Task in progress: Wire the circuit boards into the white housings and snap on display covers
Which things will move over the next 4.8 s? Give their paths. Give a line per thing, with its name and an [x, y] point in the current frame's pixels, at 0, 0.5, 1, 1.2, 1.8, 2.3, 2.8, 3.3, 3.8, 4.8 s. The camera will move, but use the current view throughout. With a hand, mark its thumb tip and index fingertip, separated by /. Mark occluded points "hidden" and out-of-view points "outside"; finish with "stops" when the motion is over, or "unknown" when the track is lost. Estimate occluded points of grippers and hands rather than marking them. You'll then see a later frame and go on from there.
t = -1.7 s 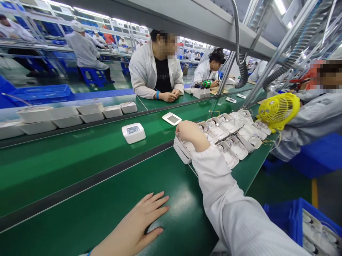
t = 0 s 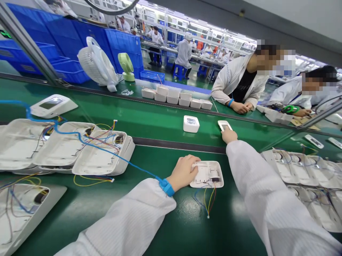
white display cover with circuit board: [225, 127] [189, 152] [190, 156] [189, 156] [190, 158] [192, 159] [194, 161] [193, 162] [192, 163] [194, 165]
left hand: [195, 167]/[201, 162] [195, 159]/[197, 152] [180, 150]/[195, 149] [183, 150]/[196, 151] [187, 156]/[198, 152] [188, 154]/[199, 156] [193, 158]/[200, 159] [195, 162]/[198, 159] [197, 166]/[200, 157] [197, 170]/[199, 159]
right hand: [223, 131]/[226, 130] [205, 150]/[199, 149] [205, 202]/[194, 199] [202, 188]/[194, 182] [203, 165]/[195, 166] [202, 161]/[198, 167] [204, 162]/[197, 167] [204, 155]/[200, 161] [202, 156]/[203, 158] [200, 161]/[202, 164]

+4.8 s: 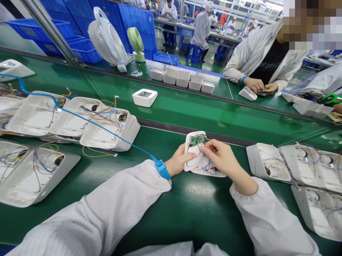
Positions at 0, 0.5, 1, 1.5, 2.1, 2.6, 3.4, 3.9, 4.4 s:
white display cover with circuit board: [194, 150] [195, 150] [196, 150] [195, 149] [195, 150] [197, 153] [196, 153] [206, 140] [199, 140]
left hand: [198, 156]/[202, 146] [199, 156]/[202, 147] [201, 156]/[203, 150] [200, 155]/[202, 148] [199, 156]/[203, 150] [200, 160]/[205, 151] [198, 160]/[204, 151] [189, 136]/[194, 131] [202, 158]/[199, 133]
right hand: [203, 148]/[205, 151] [201, 147]/[203, 151] [202, 146]/[203, 150] [203, 147]/[202, 148] [204, 146]/[203, 148] [203, 149]/[203, 133] [202, 148]/[203, 137] [213, 146]/[209, 147] [212, 144]/[210, 139]

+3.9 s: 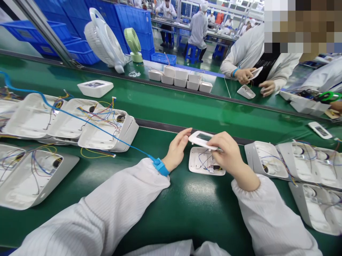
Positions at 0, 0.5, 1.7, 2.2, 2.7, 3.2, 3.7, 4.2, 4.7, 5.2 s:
white housing with wires: [207, 161] [207, 161] [207, 161] [207, 161] [207, 161] [207, 161] [207, 161] [209, 161] [205, 166] [205, 169]
white display cover with circuit board: [204, 139] [197, 140] [194, 143] [194, 143] [195, 144] stops
left hand: [187, 136]/[192, 130] [200, 157]/[197, 132] [196, 162]/[195, 133] [196, 161]/[197, 133] [199, 164]/[199, 134] [201, 164]/[200, 134] [201, 162]/[200, 134] [203, 163]/[201, 134] [202, 166]/[200, 135] [200, 162]/[200, 134]
right hand: [211, 145]/[207, 146] [209, 143]/[208, 138] [199, 149]/[198, 149] [200, 147]/[197, 148] [200, 148]/[198, 151] [201, 148]/[200, 152] [201, 148]/[201, 150] [210, 149]/[208, 150] [206, 154]/[206, 155] [195, 170]/[198, 165]

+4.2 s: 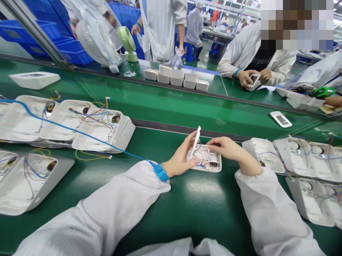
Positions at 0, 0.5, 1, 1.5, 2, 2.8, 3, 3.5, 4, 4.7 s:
white housing with wires: [206, 159] [202, 165] [201, 167] [201, 167] [201, 167] [202, 168] [203, 167] [197, 156] [197, 157] [200, 156]
white display cover with circuit board: [195, 144] [195, 145] [193, 143] [194, 143] [197, 150] [203, 163] [204, 161] [198, 153] [199, 155] [201, 156]
left hand: [201, 161]/[198, 132] [200, 164]/[197, 134] [197, 161]/[197, 133] [198, 161]/[197, 133] [203, 170]/[200, 138] [198, 184]/[209, 152] [200, 177]/[206, 148] [194, 142]/[195, 142] [197, 147]/[198, 145] [200, 154]/[200, 146]
right hand: [208, 147]/[206, 149] [204, 152]/[204, 153] [192, 168]/[195, 164] [201, 160]/[200, 161] [201, 155]/[196, 155] [197, 144]/[195, 143] [201, 139]/[200, 137] [202, 137]/[200, 134] [202, 138]/[201, 138] [205, 140]/[204, 142]

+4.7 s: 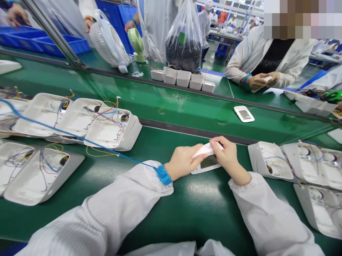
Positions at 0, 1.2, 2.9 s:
white housing with wires: [207, 158] [202, 141] [196, 117]
white display cover with circuit board: [207, 158] [201, 138] [196, 112]
left hand: [206, 156]/[205, 147] [188, 133]/[191, 131] [198, 145]/[197, 132]
right hand: [211, 142]/[210, 143] [205, 144]/[204, 137] [204, 124]/[207, 120]

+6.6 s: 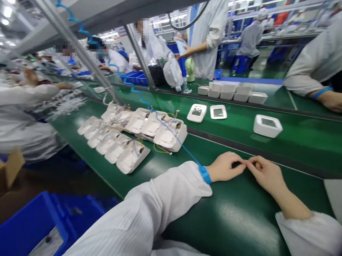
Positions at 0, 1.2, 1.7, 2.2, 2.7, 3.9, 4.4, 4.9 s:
white display cover with circuit board: [218, 112] [229, 107] [256, 173] [252, 172] [249, 171] hidden hidden hidden
white housing with wires: outside outside outside outside [341, 135] [315, 227] [277, 206] [277, 206]
left hand: [246, 167]/[246, 166] [226, 118]/[215, 109] [234, 158]/[245, 159] [245, 167]/[251, 167] [250, 171]/[251, 169] unknown
right hand: [249, 158]/[251, 163] [251, 154]/[251, 158] [261, 153]/[254, 148] [276, 143]/[279, 135] [306, 136]/[330, 135] [282, 200]/[289, 195] [281, 218]/[293, 220] [271, 195]/[271, 193]

